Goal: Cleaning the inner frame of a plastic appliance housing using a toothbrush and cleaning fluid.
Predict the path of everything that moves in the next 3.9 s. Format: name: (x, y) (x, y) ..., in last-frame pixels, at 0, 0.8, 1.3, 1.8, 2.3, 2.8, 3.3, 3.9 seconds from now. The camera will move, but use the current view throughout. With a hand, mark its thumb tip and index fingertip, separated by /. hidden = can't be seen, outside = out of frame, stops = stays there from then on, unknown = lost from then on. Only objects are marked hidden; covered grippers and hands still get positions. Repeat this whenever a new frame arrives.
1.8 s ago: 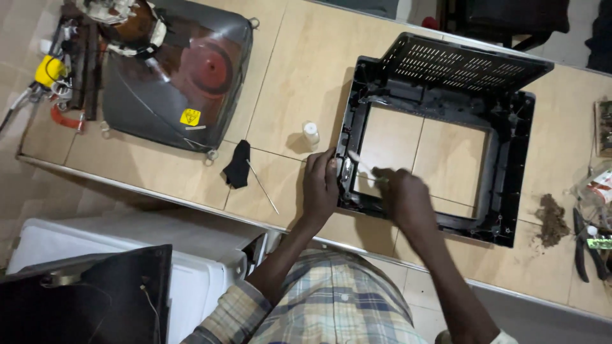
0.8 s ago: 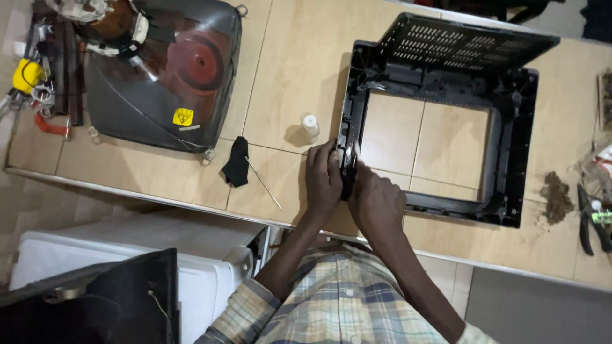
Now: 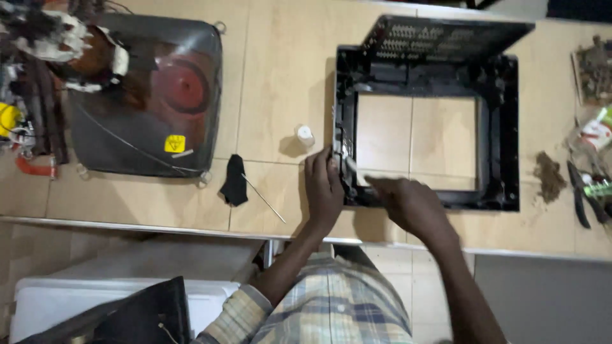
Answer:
white and green toothbrush: (364, 179) (377, 197) (389, 157) (358, 141) (355, 125) (365, 121) (365, 145) (351, 152)
right hand: (380, 195)/(365, 187) (401, 216)/(385, 210) (412, 152)/(403, 148) (347, 130)/(349, 136) (351, 111)/(356, 116) (371, 113)/(371, 112) (386, 168)/(372, 153) (355, 177)/(347, 154)

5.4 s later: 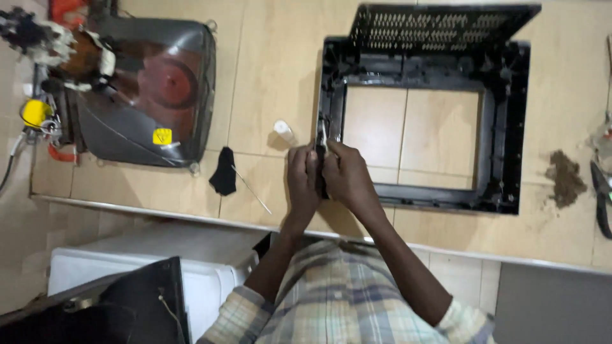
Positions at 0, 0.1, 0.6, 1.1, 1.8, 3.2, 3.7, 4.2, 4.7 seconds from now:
white and green toothbrush: (325, 143) (323, 148) (323, 152) (334, 117) (326, 125) (344, 72) (328, 66) (328, 68) (360, 8)
left hand: (311, 151)/(318, 155) (312, 149)/(318, 155) (312, 150)/(319, 161) (312, 153)/(321, 150) (314, 154)/(318, 159) (312, 156)/(317, 146) (317, 153)/(316, 145) (317, 154)/(316, 147) (316, 155)/(314, 142)
right hand: (330, 153)/(320, 152) (330, 158)/(318, 161) (328, 160)/(318, 161) (339, 135)/(336, 118) (314, 150)/(318, 150) (344, 43)/(336, 70) (322, 62)/(317, 69) (317, 59)/(330, 66) outside

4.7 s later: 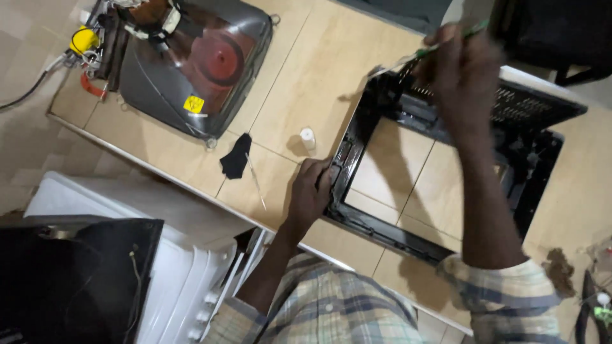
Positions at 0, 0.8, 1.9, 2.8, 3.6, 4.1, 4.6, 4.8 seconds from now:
white and green toothbrush: (421, 54) (374, 89) (389, 103) (384, 82) (386, 67) (370, 91) (373, 144) (436, 112)
right hand: (450, 27)/(427, 43) (368, 85)/(373, 89) (384, 100)/(385, 98) (378, 78)/(380, 86) (380, 60)/(385, 68) (367, 119)/(363, 107) (375, 156)/(371, 148) (444, 107)/(445, 110)

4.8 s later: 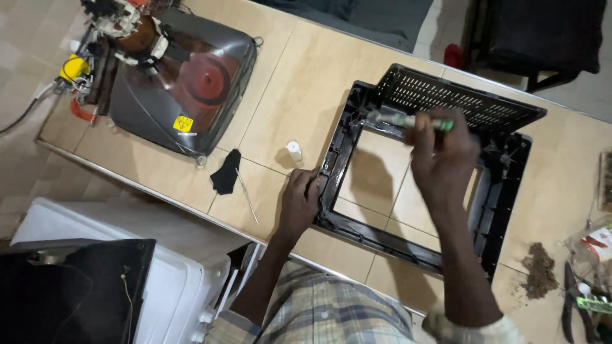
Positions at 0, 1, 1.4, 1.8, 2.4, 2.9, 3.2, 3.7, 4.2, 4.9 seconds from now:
white and green toothbrush: (409, 120) (365, 59) (364, 50) outside (371, 113) (368, 104) (370, 105) (378, 103) (369, 126) (372, 101)
right hand: (416, 116)/(418, 118) (358, 55)/(366, 70) (358, 25)/(366, 55) outside (379, 130)/(385, 128) (370, 127)/(366, 104) (370, 127)/(366, 104) (369, 138)/(377, 108) (377, 158)/(373, 128) (378, 95)/(371, 97)

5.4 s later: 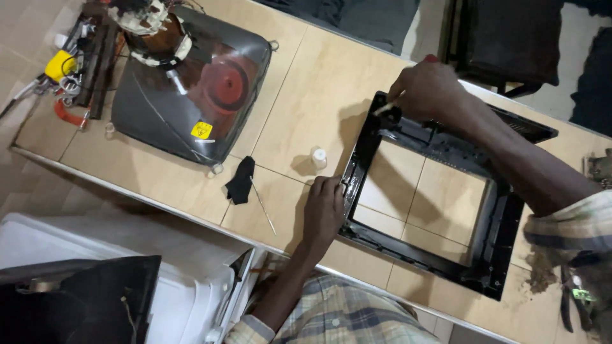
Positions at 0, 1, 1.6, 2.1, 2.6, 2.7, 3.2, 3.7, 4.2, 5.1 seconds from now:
white and green toothbrush: (395, 101) (383, 131) (380, 131) (395, 111) (401, 95) (397, 92) (400, 88) (398, 94) (424, 127) (417, 134)
right hand: (405, 98)/(390, 100) (376, 169)/(380, 138) (367, 156)/(376, 140) (403, 114)/(398, 117) (401, 87)/(405, 86) (395, 78)/(399, 76) (411, 63)/(429, 83) (409, 77)/(410, 102) (452, 141)/(448, 127) (438, 142)/(428, 136)

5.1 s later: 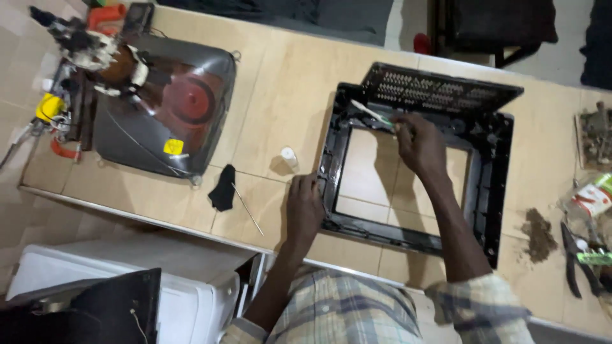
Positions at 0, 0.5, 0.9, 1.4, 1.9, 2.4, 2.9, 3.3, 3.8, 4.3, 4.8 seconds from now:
white and green toothbrush: (381, 118) (385, 121) (389, 117) (405, 135) (386, 109) (379, 104) (380, 114) (354, 128) (352, 132) (349, 131) (349, 164)
right hand: (402, 124)/(392, 119) (399, 126)/(391, 120) (404, 128)/(397, 118) (422, 145)/(413, 134) (401, 118)/(393, 108) (394, 116)/(387, 106) (399, 120)/(387, 112) (374, 147)/(366, 130) (369, 147)/(362, 138) (361, 148)/(353, 135) (359, 179)/(353, 167)

